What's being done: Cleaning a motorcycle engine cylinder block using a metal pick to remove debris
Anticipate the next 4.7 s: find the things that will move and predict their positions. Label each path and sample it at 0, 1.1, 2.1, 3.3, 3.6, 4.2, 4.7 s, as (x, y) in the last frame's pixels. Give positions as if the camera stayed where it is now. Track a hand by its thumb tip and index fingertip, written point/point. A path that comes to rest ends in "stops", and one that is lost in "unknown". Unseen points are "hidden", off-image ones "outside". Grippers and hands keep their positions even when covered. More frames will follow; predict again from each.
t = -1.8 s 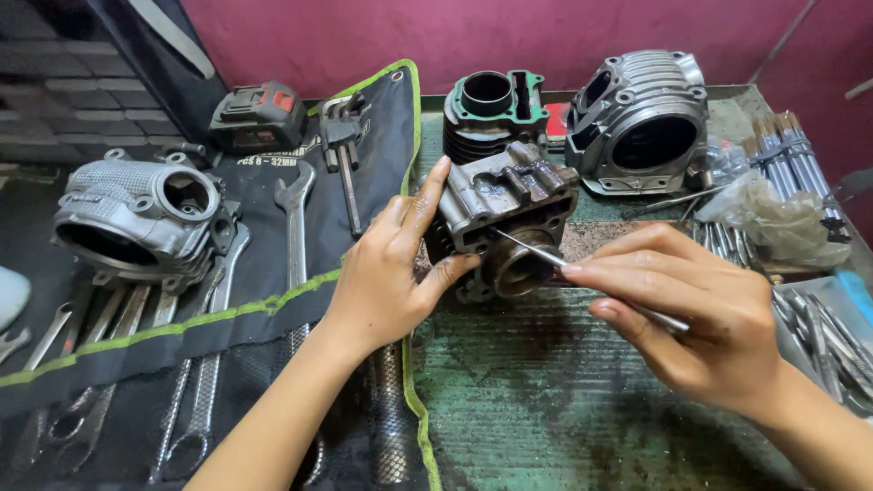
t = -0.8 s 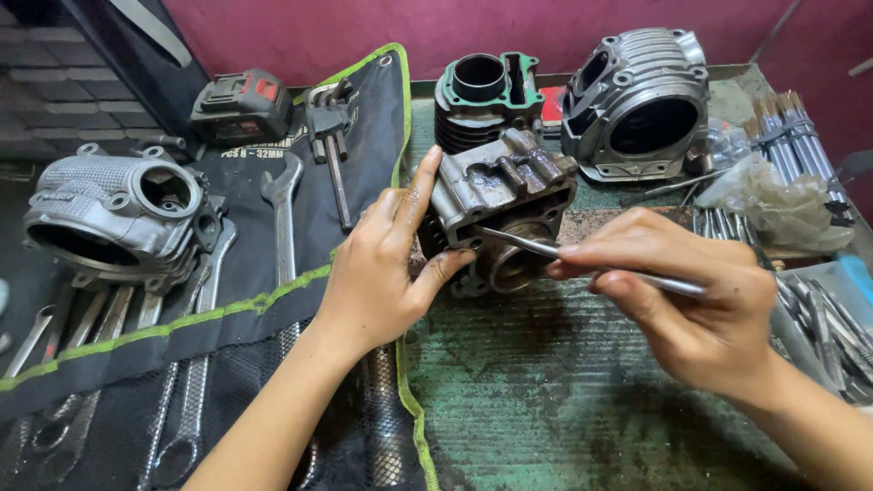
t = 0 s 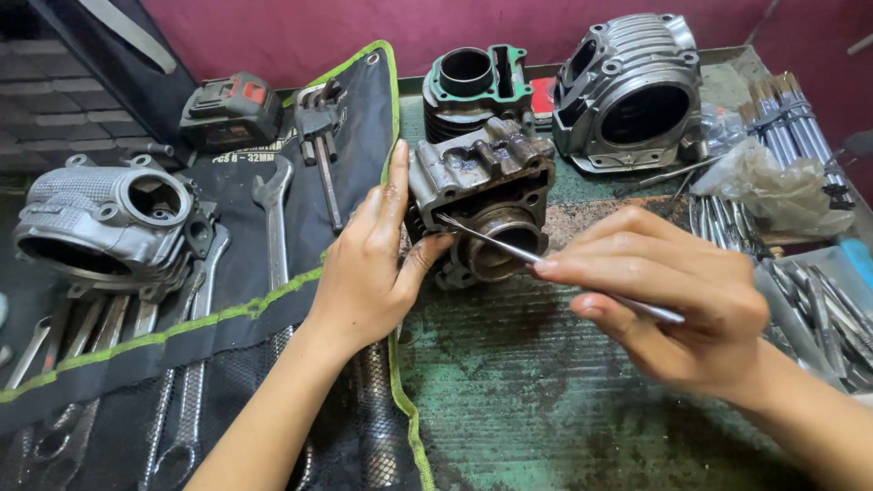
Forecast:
thin silver pick-like brush: (561, 270) (590, 259) (546, 267) (533, 271) (535, 263) (558, 265) (526, 263)
right hand: (573, 300)/(547, 266) (612, 282)/(580, 254) (558, 287)/(535, 260) (559, 307)/(525, 275) (548, 297)/(517, 256) (574, 290)/(544, 257) (531, 282)/(507, 245)

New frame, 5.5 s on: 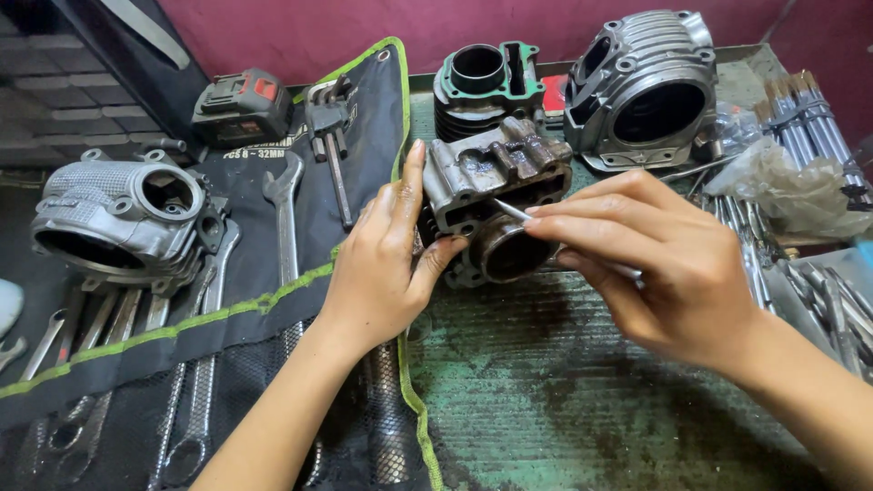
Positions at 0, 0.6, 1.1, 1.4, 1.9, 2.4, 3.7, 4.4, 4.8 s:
thin silver pick-like brush: (562, 237) (558, 266) (614, 237) (627, 228) (624, 229) (649, 268) (675, 231) (710, 237) (686, 216)
left hand: (457, 240)/(415, 146) (457, 241)/(414, 145) (462, 240)/(413, 148) (460, 240)/(414, 145) (469, 241)/(415, 143) (483, 262)/(422, 151) (475, 246)/(412, 144) stops
right hand: (559, 250)/(534, 222) (566, 296)/(533, 256) (597, 242)/(579, 225) (609, 227)/(594, 212) (619, 233)/(597, 214) (663, 288)/(618, 260) (691, 244)/(662, 224) (734, 243)/(694, 232) (690, 223)/(666, 206)

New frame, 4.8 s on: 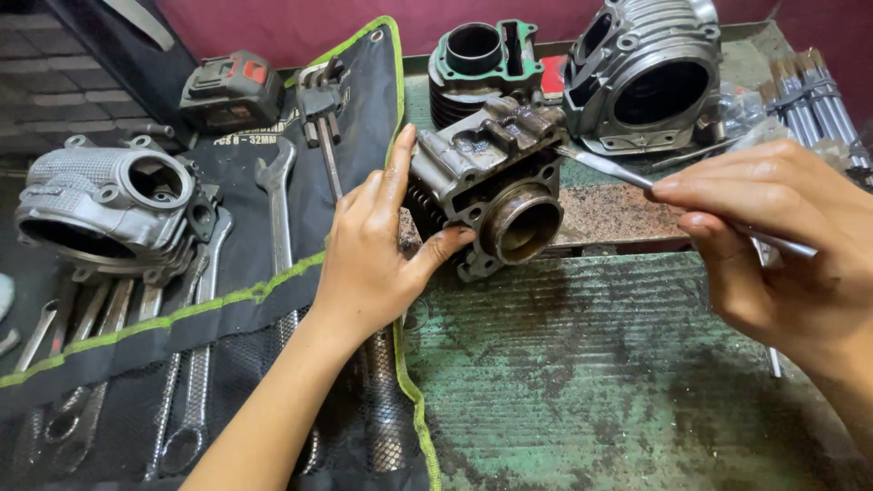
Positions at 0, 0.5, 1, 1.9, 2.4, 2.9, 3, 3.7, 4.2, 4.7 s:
thin silver pick-like brush: (685, 199) (664, 201) (665, 189) (685, 182) (703, 170) (671, 195) (676, 192) (682, 191) (683, 191) (712, 178)
right hand: (689, 206)/(664, 189) (719, 220)/(671, 195) (709, 189)/(671, 178) (724, 183)/(684, 175) (757, 184)/(717, 160) (696, 198)/(678, 189) (699, 196)/(687, 184) (709, 192)/(688, 186) (713, 195)/(688, 182) (728, 182)/(710, 162)

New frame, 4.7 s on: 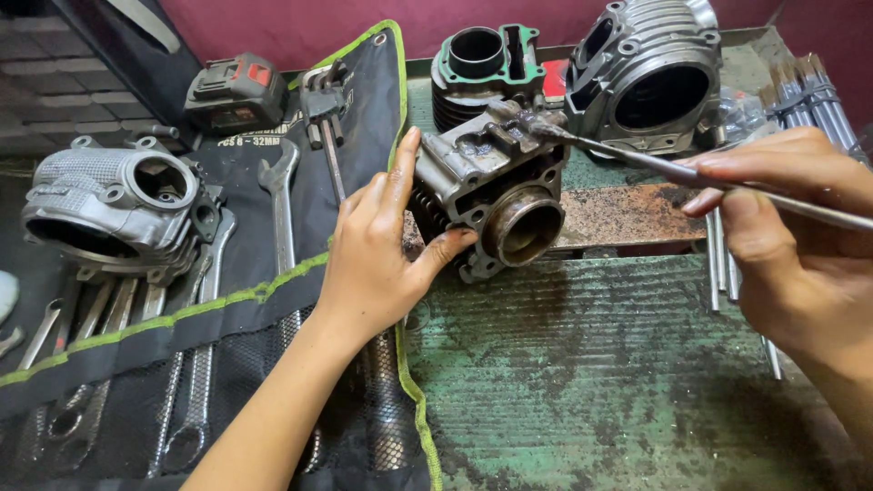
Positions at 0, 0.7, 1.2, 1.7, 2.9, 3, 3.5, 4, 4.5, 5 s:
thin silver pick-like brush: (712, 181) (675, 193) (685, 199) (715, 179) (729, 173) (743, 156) (717, 182) (711, 184) (723, 173) (708, 193)
right hand: (728, 185)/(711, 166) (698, 205)/(680, 184) (710, 211)/(688, 194) (741, 179)/(719, 171) (748, 165)/(728, 171) (791, 160)/(758, 153) (736, 179)/(721, 171) (747, 192)/(726, 186) (750, 173)/(727, 175) (732, 203)/(714, 192)

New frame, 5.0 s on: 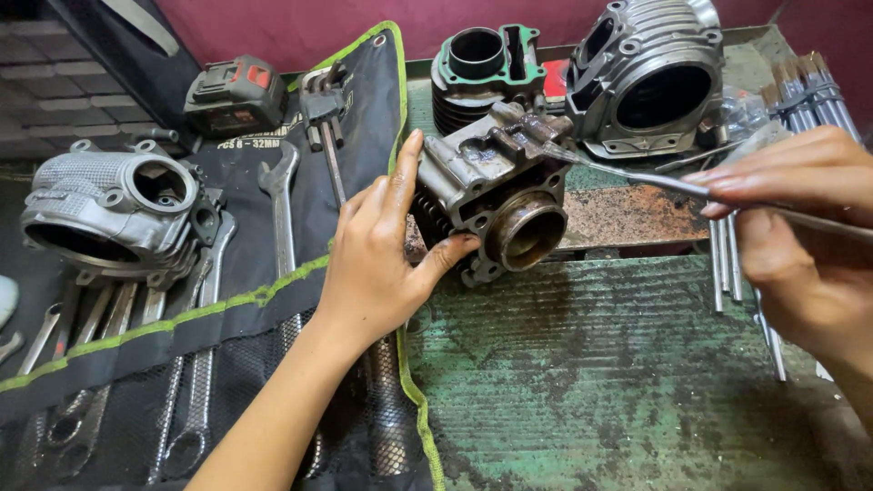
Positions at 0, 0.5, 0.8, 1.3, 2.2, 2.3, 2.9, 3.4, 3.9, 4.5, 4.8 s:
thin silver pick-like brush: (712, 195) (738, 174) (695, 226) (703, 199) (676, 220) (677, 213) (647, 204) (623, 219) (630, 209) (620, 227) (636, 221)
right hand: (737, 205)/(718, 195) (756, 178)/(738, 172) (720, 230)/(683, 218) (736, 189)/(705, 189) (686, 225)/(660, 209) (704, 220)/(675, 206) (633, 211)/(625, 189) (619, 230)/(607, 201) (610, 217)/(601, 192) (617, 232)/(601, 206) (640, 232)/(620, 211)

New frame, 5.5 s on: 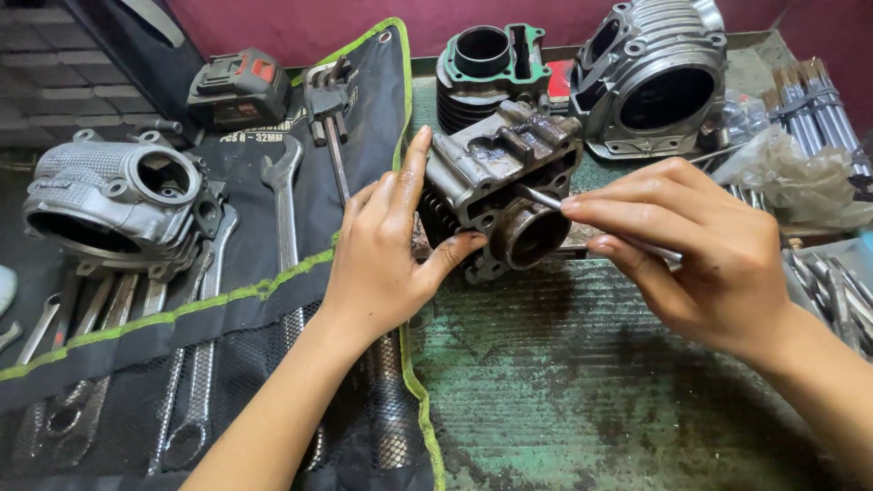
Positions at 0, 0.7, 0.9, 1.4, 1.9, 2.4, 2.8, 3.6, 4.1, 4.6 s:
thin silver pick-like brush: (599, 222) (578, 224) (570, 223) (583, 217) (580, 214) (587, 212) (578, 221) (627, 208) (624, 211) (645, 212)
right hand: (592, 238)/(571, 211) (566, 229)/(550, 207) (561, 224)/(537, 200) (564, 216)/(541, 188) (558, 221)/(550, 189) (563, 213)/(554, 184) (563, 229)/(551, 204) (609, 215)/(599, 196) (615, 220)/(601, 202) (642, 227)/(627, 206)

